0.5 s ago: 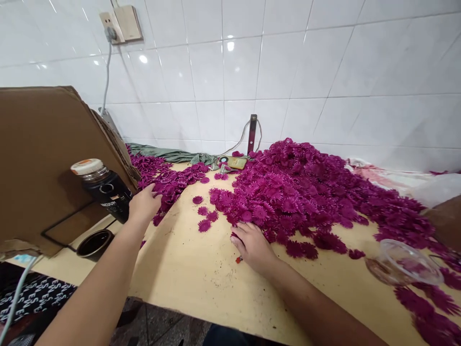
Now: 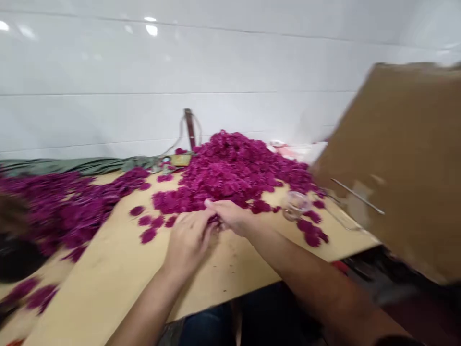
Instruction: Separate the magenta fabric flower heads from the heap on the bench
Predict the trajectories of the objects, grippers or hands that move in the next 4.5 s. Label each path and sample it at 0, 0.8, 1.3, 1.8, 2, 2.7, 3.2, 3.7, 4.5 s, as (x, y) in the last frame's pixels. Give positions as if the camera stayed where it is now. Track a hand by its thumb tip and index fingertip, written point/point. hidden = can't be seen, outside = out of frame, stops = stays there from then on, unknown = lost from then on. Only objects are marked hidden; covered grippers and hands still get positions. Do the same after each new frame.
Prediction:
stack of magenta fabric flower heads: hidden hidden hidden hidden hidden hidden (213, 205) (217, 206) (222, 205)
left hand: (213, 223)/(219, 213) (230, 246)/(231, 244) (230, 246)/(232, 249) (229, 245)/(233, 249) (227, 245)/(233, 249) (230, 204)/(227, 205) (211, 204)/(214, 194) (207, 194)/(209, 198) (228, 203)/(227, 194)
right hand: (201, 201)/(207, 216) (293, 204)/(293, 203) (295, 205)/(291, 204) (298, 204)/(296, 206) (299, 190)/(296, 190) (227, 191)/(231, 201) (216, 203)/(217, 208) (213, 208)/(213, 207) (226, 191)/(228, 204)

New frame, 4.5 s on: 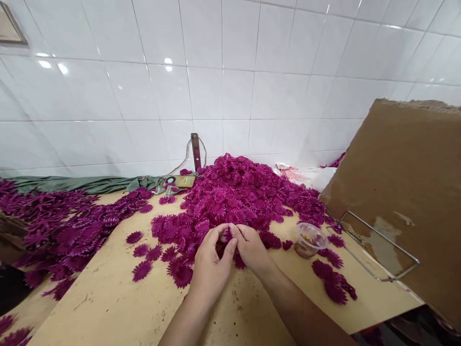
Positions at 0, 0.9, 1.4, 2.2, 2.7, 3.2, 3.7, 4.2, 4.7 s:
stack of magenta fabric flower heads: (225, 240) (235, 231) (251, 231) (230, 237) (231, 238) (239, 238) (232, 239) (233, 249) (229, 240)
left hand: (232, 239)/(231, 227) (230, 225)/(233, 226) (192, 214)/(196, 200) (232, 233)/(234, 226) (220, 227)/(221, 231) unknown
right hand: (230, 224)/(232, 239) (229, 228)/(230, 234) (243, 231)/(240, 232) (233, 225)/(235, 238) (227, 239)/(230, 238) (234, 235)/(236, 242) (231, 226)/(232, 243) (229, 251)/(229, 256) (232, 224)/(232, 241)

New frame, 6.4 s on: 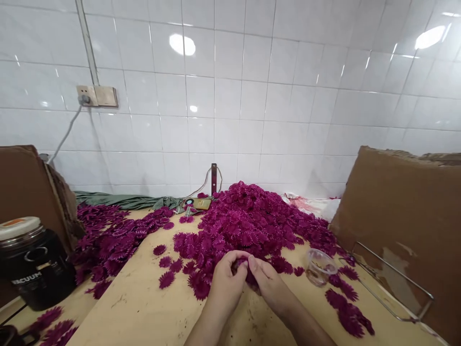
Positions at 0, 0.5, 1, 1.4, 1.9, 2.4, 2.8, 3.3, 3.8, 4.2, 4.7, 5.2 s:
stack of magenta fabric flower heads: (243, 268) (246, 294) (245, 265) (238, 275) (238, 274) (253, 270) (247, 271) (234, 282) (229, 276) (225, 271) (226, 265) (230, 265)
left hand: (246, 263)/(250, 256) (218, 241)/(213, 240) (222, 247)/(225, 240) (237, 267)/(242, 264) (232, 249)/(234, 258) (230, 248)/(235, 243) (252, 276)/(249, 271) (236, 283)/(233, 294) unknown
right hand: (246, 254)/(243, 274) (238, 300)/(239, 302) (240, 249)/(246, 273) (240, 260)/(238, 276) (236, 270)/(232, 281) (250, 261)/(250, 278) (252, 256)/(250, 277) (237, 287)/(233, 286) (260, 230)/(258, 224) (220, 270)/(221, 265) (261, 227)/(259, 225) (227, 258)/(227, 260)

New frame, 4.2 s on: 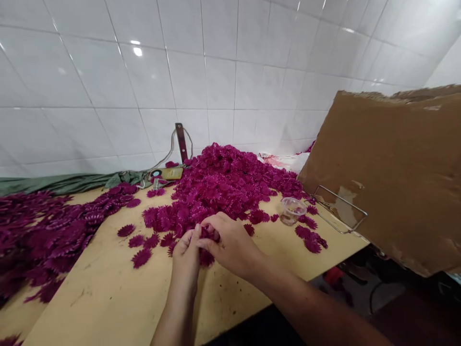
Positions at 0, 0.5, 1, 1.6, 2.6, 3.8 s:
stack of magenta fabric flower heads: (207, 237) (207, 233) (211, 231) (209, 221) (218, 219) (203, 236)
left hand: (205, 226)/(205, 239) (211, 231)/(207, 234) (212, 213)/(212, 230) (219, 214)/(210, 226) (223, 218)/(222, 231) (212, 226)/(210, 225)
right hand: (200, 239)/(201, 233) (240, 187)/(238, 186) (207, 225)/(208, 227) (218, 201)/(223, 209) (226, 191)/(227, 196) (204, 213)/(210, 238)

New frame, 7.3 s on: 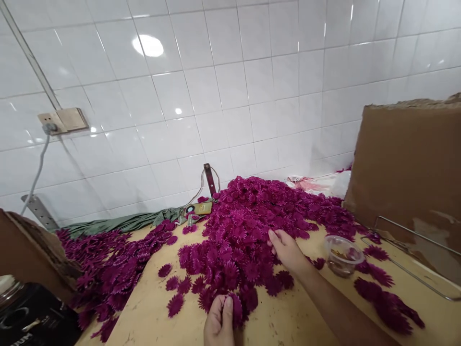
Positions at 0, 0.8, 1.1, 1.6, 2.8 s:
stack of magenta fabric flower heads: (231, 308) (241, 301) (245, 303) (246, 296) (248, 292)
left hand: (231, 297)/(233, 313) (243, 300)/(242, 297) (246, 299)/(244, 318) (250, 283)/(243, 291) (240, 270)/(240, 293)
right hand: (266, 232)/(269, 240) (247, 301)/(235, 282) (244, 283)/(242, 292) (255, 257)/(253, 240) (244, 270)/(240, 264)

